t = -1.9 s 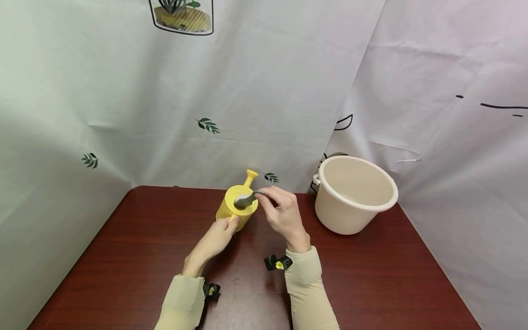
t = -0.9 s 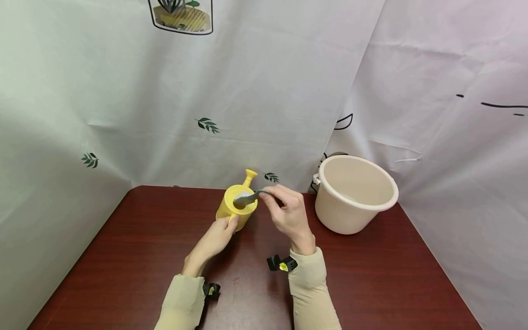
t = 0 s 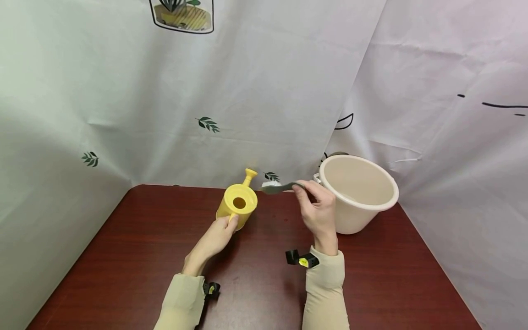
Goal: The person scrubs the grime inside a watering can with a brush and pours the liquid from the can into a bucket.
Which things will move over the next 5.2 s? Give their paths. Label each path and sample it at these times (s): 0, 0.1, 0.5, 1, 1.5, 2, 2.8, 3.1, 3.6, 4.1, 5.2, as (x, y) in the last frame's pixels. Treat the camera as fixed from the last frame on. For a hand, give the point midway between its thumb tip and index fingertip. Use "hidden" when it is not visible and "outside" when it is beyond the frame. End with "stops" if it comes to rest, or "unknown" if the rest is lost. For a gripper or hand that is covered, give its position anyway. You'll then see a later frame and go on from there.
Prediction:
green scrub brush: (284, 188) (286, 187) (295, 187) (299, 196) (292, 215) (290, 219) stops
right hand: (290, 187) (294, 186) (301, 189) (298, 201) (289, 221) (291, 227) (294, 240) (294, 243) (292, 241) (293, 244) (293, 233)

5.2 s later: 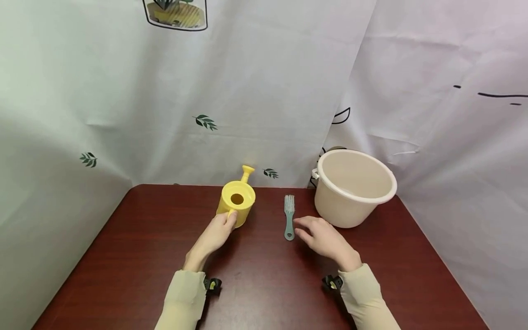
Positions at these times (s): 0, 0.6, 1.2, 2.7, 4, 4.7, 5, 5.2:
yellow watering can: (236, 202) (234, 202) (233, 202) (235, 202) (238, 189) (267, 167) (281, 159) (291, 156)
left hand: (229, 223) (225, 220) (225, 219) (225, 219) (228, 209) (257, 192) (270, 185) (280, 180)
right hand: (292, 228) (325, 204) (397, 172) (394, 183) stops

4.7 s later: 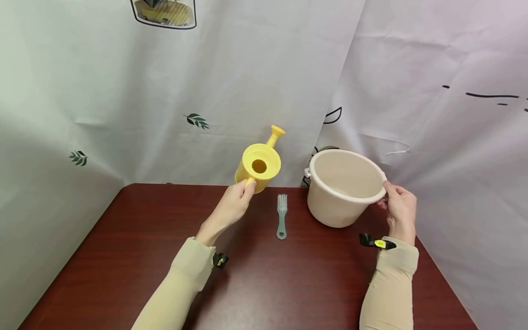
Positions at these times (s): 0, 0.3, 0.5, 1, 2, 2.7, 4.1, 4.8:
yellow watering can: (258, 167) (272, 159) (282, 155) (302, 148) (317, 147) (321, 147) (330, 150) (333, 149)
left hand: (248, 192) (261, 184) (270, 179) (294, 171) (310, 169) (315, 168) (321, 171) (322, 170)

